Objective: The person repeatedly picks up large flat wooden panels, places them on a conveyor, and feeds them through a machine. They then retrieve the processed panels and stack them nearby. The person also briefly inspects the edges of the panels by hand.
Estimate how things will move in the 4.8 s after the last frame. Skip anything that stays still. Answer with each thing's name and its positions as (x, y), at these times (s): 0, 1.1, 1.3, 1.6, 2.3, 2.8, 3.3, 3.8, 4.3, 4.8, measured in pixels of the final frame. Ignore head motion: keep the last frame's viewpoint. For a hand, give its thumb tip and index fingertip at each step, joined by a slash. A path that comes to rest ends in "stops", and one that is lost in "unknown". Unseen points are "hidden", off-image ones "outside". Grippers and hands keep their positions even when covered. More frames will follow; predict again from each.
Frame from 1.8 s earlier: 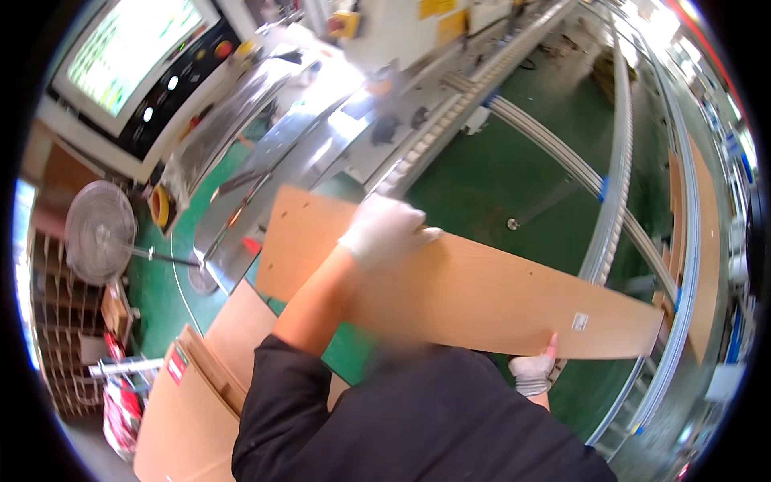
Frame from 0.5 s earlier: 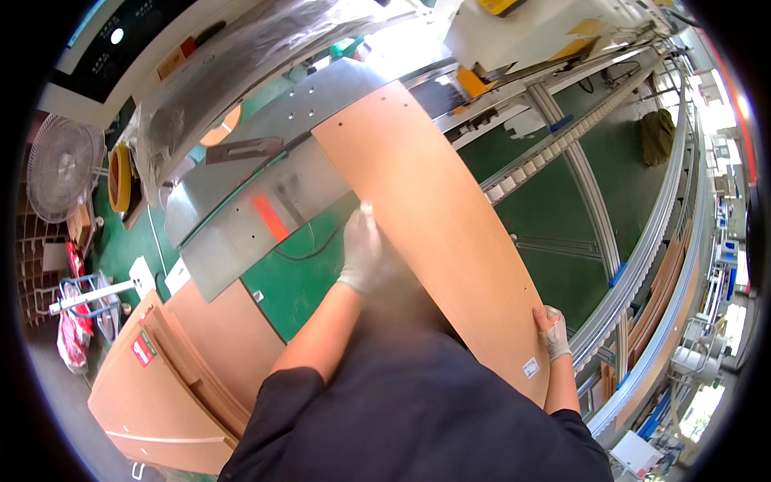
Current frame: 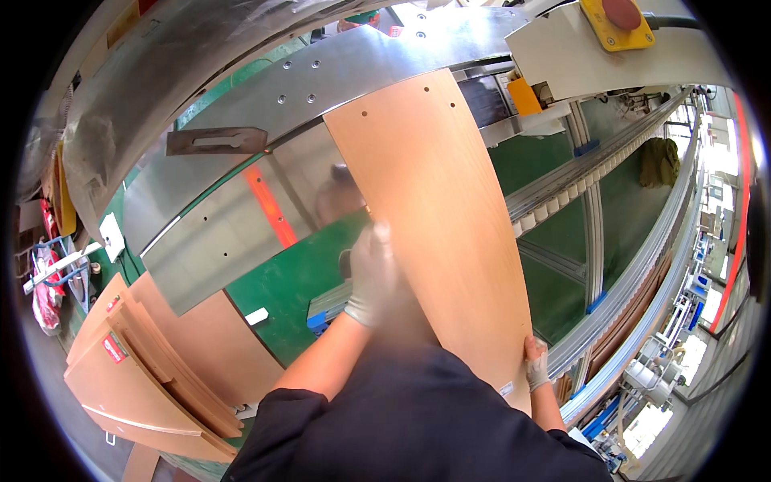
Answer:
wide wooden panel with drilled holes: (448, 247) (474, 233) (489, 220) (532, 201) (643, 206) (687, 290) stops
left hand: (382, 219)/(395, 228) (418, 194)/(427, 218) (440, 184)/(447, 206) (482, 163)/(479, 180) (547, 108)/(543, 118) (482, 216)/(471, 196) (479, 223)/(465, 207) (363, 271)/(350, 237) (246, 416)/(248, 402) (225, 434)/(233, 425)
right hand: (529, 334)/(518, 340) (544, 330)/(538, 334) (555, 318)/(548, 323) (572, 297)/(562, 306) (611, 240)/(610, 242) (470, 241)/(474, 224) (503, 287)/(502, 283) (431, 318)/(430, 311) (433, 249)/(431, 245) (370, 309)/(373, 301)

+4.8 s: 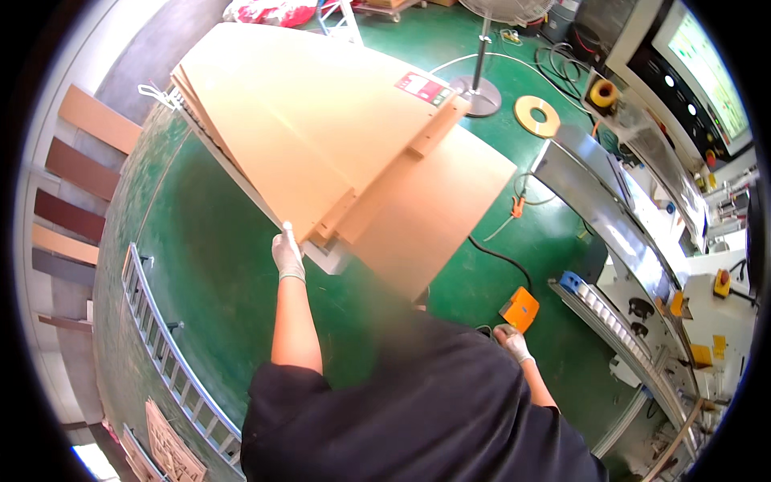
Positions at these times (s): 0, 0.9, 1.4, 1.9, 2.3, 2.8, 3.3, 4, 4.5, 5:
long narrow wooden panel: (253, 147) (389, 173) (525, 160) (506, 155) (541, 146) (595, 173) (642, 215) (628, 212) (661, 240) (668, 265)
left hand: (286, 220)/(293, 230) (422, 247)/(429, 238) (363, 152)/(376, 154) (408, 147)/(423, 148) (429, 134)/(443, 136) (430, 127)/(445, 131) (480, 161)/(469, 177) (546, 191)/(543, 179) (581, 231)/(586, 219) (560, 218)/(567, 197)
right hand: (497, 330)/(496, 330) (483, 272)/(470, 268) (627, 277)/(617, 276) (637, 319)/(630, 322) (645, 318)/(631, 320) (623, 287)/(606, 294) (638, 309)/(627, 318) (649, 349)/(648, 347) (634, 352)/(632, 348) (636, 344)/(631, 345)

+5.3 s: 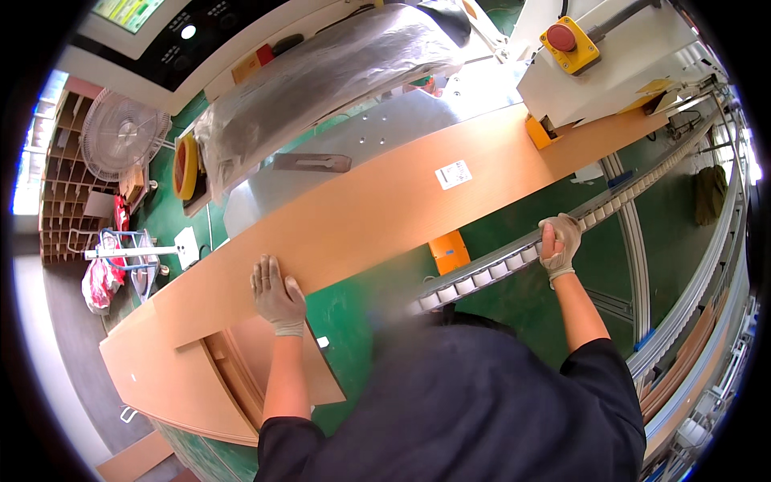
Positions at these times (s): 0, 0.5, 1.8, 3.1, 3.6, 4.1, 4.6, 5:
long narrow wooden panel: (482, 166) (508, 144) (552, 149) (597, 137) (651, 123) (651, 123) hidden hidden
left hand: (287, 275)/(272, 257) (375, 258)/(362, 231) (359, 285)/(340, 248) (378, 225)/(384, 194) (380, 212)/(380, 180) (505, 424)/(525, 411) (517, 418)/(517, 410) (545, 478)/(556, 472)
right hand: (548, 223)/(543, 227) (552, 216)/(547, 219) (550, 225)/(544, 225) (522, 167)/(526, 171) (490, 383)/(500, 375) (465, 448)/(477, 440) outside outside

